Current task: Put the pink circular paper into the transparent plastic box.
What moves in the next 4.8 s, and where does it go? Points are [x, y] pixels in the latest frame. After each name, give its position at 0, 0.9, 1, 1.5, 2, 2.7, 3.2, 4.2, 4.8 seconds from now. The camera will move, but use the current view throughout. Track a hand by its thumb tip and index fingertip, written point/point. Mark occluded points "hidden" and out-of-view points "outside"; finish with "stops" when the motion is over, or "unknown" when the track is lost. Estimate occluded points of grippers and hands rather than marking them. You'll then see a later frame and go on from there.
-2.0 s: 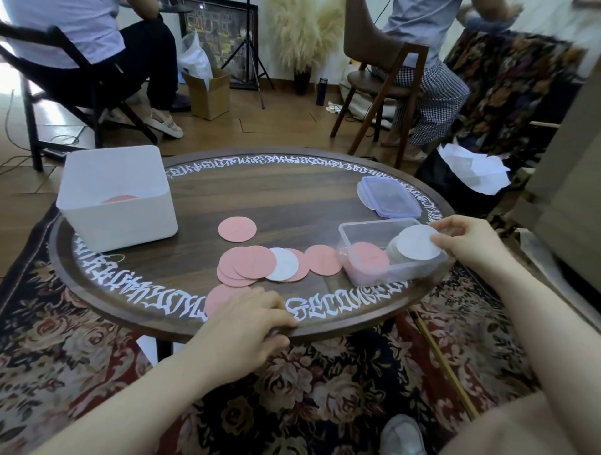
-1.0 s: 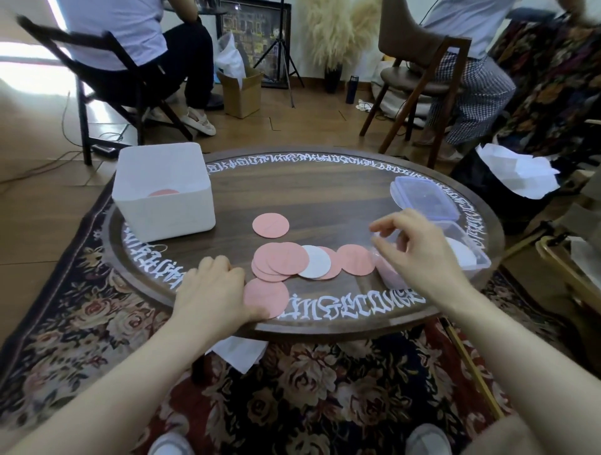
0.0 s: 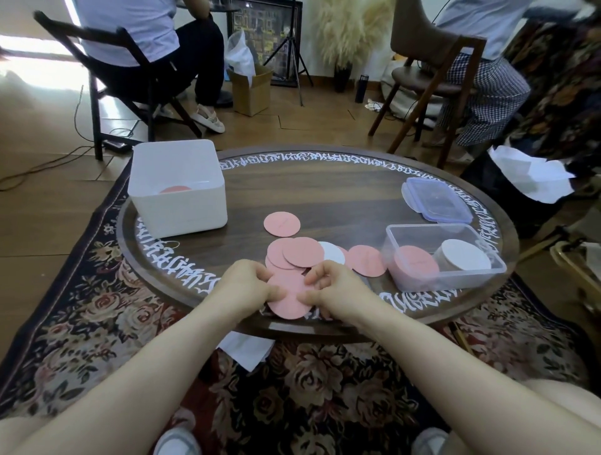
white circular paper: [331, 254] [313, 285] [315, 285] [342, 279] [482, 236] [466, 251] stops
pink circular paper: [303, 251] [265, 259] [276, 268] [293, 278] [300, 275] [298, 276] [292, 270] [279, 259] [298, 273]
pink circular paper: [289, 296] [284, 293] [284, 293] [284, 293] [284, 293] [284, 293] [284, 293] [318, 283] [331, 287]
left hand: [284, 293]/[279, 288] [261, 251]/[258, 259] [273, 264]/[265, 268] [287, 263]/[278, 279] [289, 260]/[285, 277] [288, 262]/[285, 278] [284, 256]/[284, 267] [258, 258]/[270, 253] [287, 269]/[286, 261]
right hand: [297, 296]/[307, 283] [307, 309]/[298, 258] [311, 312]/[299, 255] [348, 262]/[351, 270] [494, 230]/[492, 228] [438, 266]/[441, 237] [424, 233]/[427, 219] [335, 273]/[341, 272] [340, 269]/[341, 269]

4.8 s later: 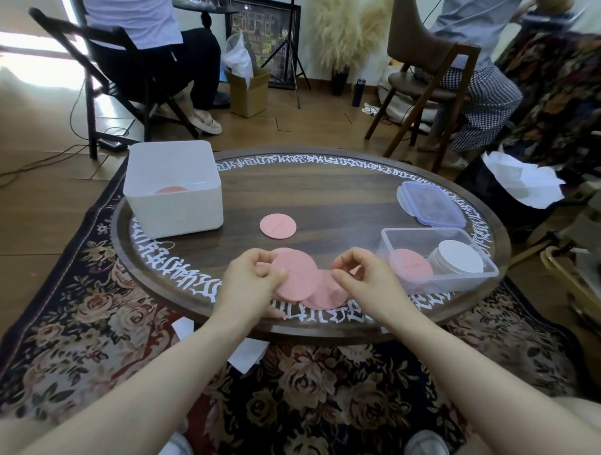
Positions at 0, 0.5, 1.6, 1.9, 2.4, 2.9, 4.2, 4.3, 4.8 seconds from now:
pink circular paper: [294, 275] [278, 266] [320, 303] [320, 303] [324, 280] [417, 256] [412, 263] stops
pink circular paper: [326, 289] [327, 290] [324, 308] [326, 308] [337, 283] [426, 256] hidden hidden hidden
pink circular paper: [319, 285] [319, 285] [319, 285] [319, 285] [319, 285] [319, 285] [318, 287] [322, 287] [289, 280]
left hand: [283, 271]/[282, 263] [272, 262]/[266, 260] [316, 301]/[315, 292] [315, 305]/[311, 303] [320, 288]/[314, 282] [296, 314]/[300, 302] [301, 299]/[309, 283] [301, 291]/[305, 269] [283, 267]/[278, 279]
right hand: [336, 271]/[336, 271] [332, 291]/[346, 275] [330, 307]/[331, 300] [327, 311]/[330, 306] [340, 283]/[347, 274] [429, 255]/[431, 248] [325, 296]/[330, 278] [339, 286]/[339, 273] [347, 289]/[354, 274]

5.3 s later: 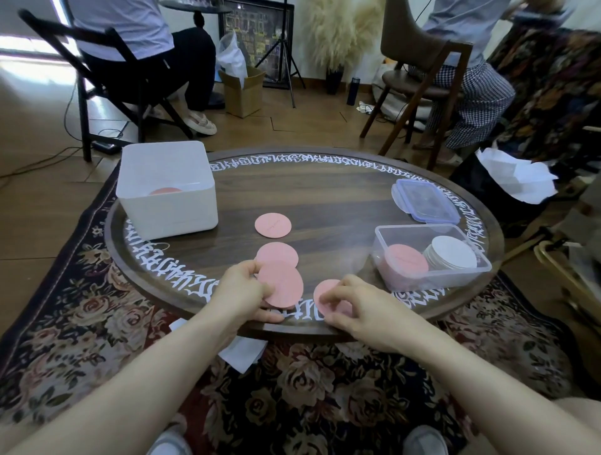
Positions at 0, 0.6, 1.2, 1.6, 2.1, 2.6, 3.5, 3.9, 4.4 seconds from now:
pink circular paper: [280, 284] [284, 287] [296, 283] [313, 281] [314, 295] [318, 283] [410, 256] hidden hidden
pink circular paper: [332, 297] [337, 297] [317, 277] [315, 281] [315, 295] [318, 284] [409, 256] stops
pink circular paper: [277, 254] [277, 254] [277, 254] [277, 254] [277, 254] [277, 254] [277, 254] [277, 254] [317, 285]
pink circular paper: [261, 267] [261, 267] [261, 267] [261, 267] [261, 267] [261, 267] [261, 267] [261, 267] [311, 306]
left hand: [267, 289]/[273, 274] [270, 292]/[279, 277] [292, 268]/[298, 265] [300, 282]/[306, 271] [302, 293]/[308, 290] [305, 283]/[305, 283] [310, 320]/[307, 306] [279, 274]/[268, 233] [306, 302]/[314, 280]
right hand: [321, 314]/[317, 301] [333, 302]/[346, 281] [339, 267]/[334, 272] [320, 283]/[322, 281] [324, 296]/[323, 292] [328, 289]/[334, 283] [416, 257]/[423, 252] [392, 238]/[390, 229] [321, 296]/[327, 269]

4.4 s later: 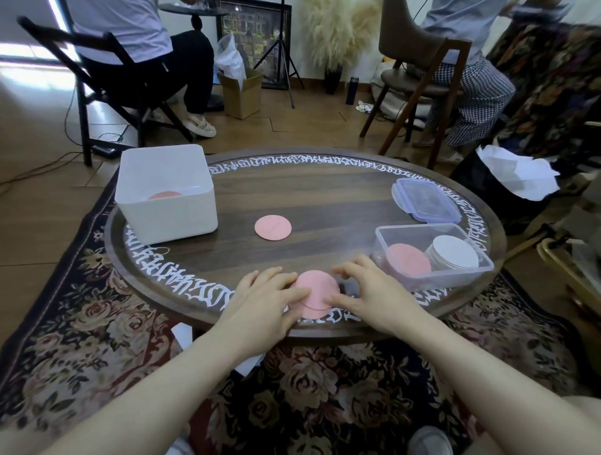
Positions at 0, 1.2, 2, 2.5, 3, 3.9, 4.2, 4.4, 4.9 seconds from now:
pink circular paper: [316, 288] [302, 269] [275, 261] [292, 263] [227, 254] [231, 256] [247, 259] [254, 262] [255, 267]
pink circular paper: [311, 310] [314, 305] [319, 298] [316, 272] [248, 262] [252, 263] [267, 268] [274, 270] [275, 276]
pink circular paper: [273, 227] [273, 227] [273, 227] [273, 227] [273, 227] [303, 276] [328, 294] [332, 295] [335, 300]
left hand: [307, 305]/[314, 282] [294, 277]/[292, 279] [266, 261]/[269, 263] [283, 258]/[290, 263] [234, 259]/[233, 255] [236, 260]/[235, 255] [249, 263]/[249, 258] [256, 265]/[257, 259] [257, 270]/[259, 266]
right hand: [322, 298]/[328, 271] [346, 276]/[337, 271] [324, 292]/[335, 282] [326, 279]/[329, 270] [290, 252]/[287, 237] [313, 295]/[303, 290] [331, 310]/[332, 299] [332, 316]/[331, 268] [336, 291]/[345, 283]

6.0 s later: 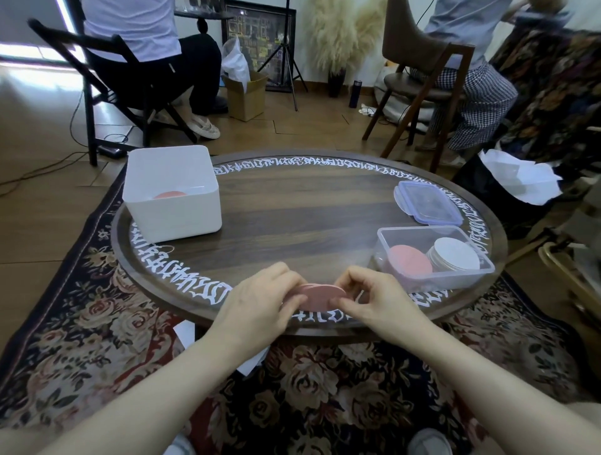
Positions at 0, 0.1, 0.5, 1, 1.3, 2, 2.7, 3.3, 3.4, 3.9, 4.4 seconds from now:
pink circular paper: [318, 296] [318, 296] [321, 295] [325, 292] [388, 233] hidden hidden hidden hidden hidden hidden
pink circular paper: [319, 296] [319, 297] [322, 296] [326, 293] [388, 233] hidden hidden hidden hidden hidden hidden
pink circular paper: [320, 297] [319, 298] [322, 297] [325, 294] [388, 233] [301, 249] stops
transparent plastic box: [434, 258] [434, 258] [434, 258] [434, 258] [434, 258] [436, 259] [342, 258] [325, 248] [317, 248] stops
white plastic bin: [173, 193] [173, 193] [173, 193] [173, 193] [173, 193] [173, 193] [173, 193] [173, 193] [172, 188] [195, 220] [201, 229]
left hand: [307, 294]/[306, 291] [307, 293]/[312, 289] [313, 296]/[319, 288] [317, 290]/[317, 289] [320, 292]/[320, 276] [331, 290]/[333, 276] [316, 278]/[298, 236] [219, 215]/[198, 177] [208, 219]/[198, 187] [225, 228]/[232, 219] [153, 216]/[162, 219]
right hand: [333, 301]/[336, 299] [333, 302]/[336, 298] [334, 301]/[340, 293] [332, 301]/[339, 293] [399, 238]/[409, 223] [463, 238]/[475, 220] [376, 280]/[375, 251] [355, 266]/[357, 232] [341, 269]/[345, 231] [307, 258]/[310, 220] [240, 256]/[230, 250]

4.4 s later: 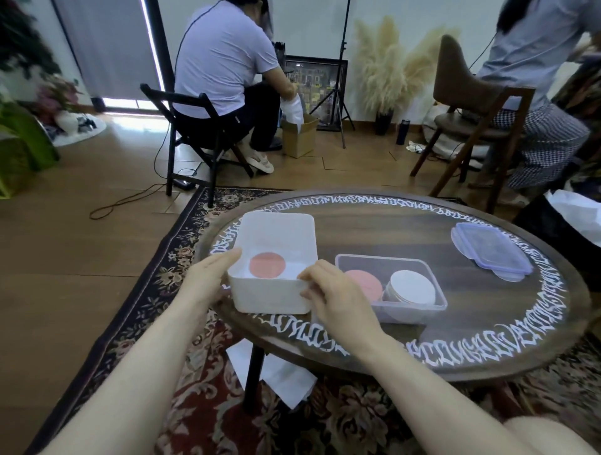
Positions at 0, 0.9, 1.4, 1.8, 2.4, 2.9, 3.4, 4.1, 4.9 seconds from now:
white plastic bin: [273, 262] [279, 274] [291, 272] [295, 274] [296, 274] [296, 274] [297, 275] [277, 264] [273, 255]
pink circular paper: hidden [273, 299] [283, 302] [286, 303] [283, 305] [282, 298] [282, 304] [354, 240] [374, 256]
pink circular paper: [268, 265] [268, 265] [268, 265] [268, 265] [268, 265] [268, 265] [274, 306] [355, 244] [375, 259]
left hand: [238, 249]/[242, 252] [250, 254]/[226, 220] [259, 257]/[245, 223] [262, 259]/[245, 223] [264, 262]/[247, 224] [264, 262]/[246, 223] [265, 263]/[249, 225] [246, 244]/[245, 244] [279, 263]/[279, 262]
right hand: [309, 290]/[301, 284] [296, 289]/[292, 280] [283, 308]/[285, 269] [285, 311]/[285, 280] [284, 314]/[293, 276] [284, 300]/[293, 278] [290, 296]/[297, 278] [367, 244]/[375, 234] [388, 255]/[389, 245]

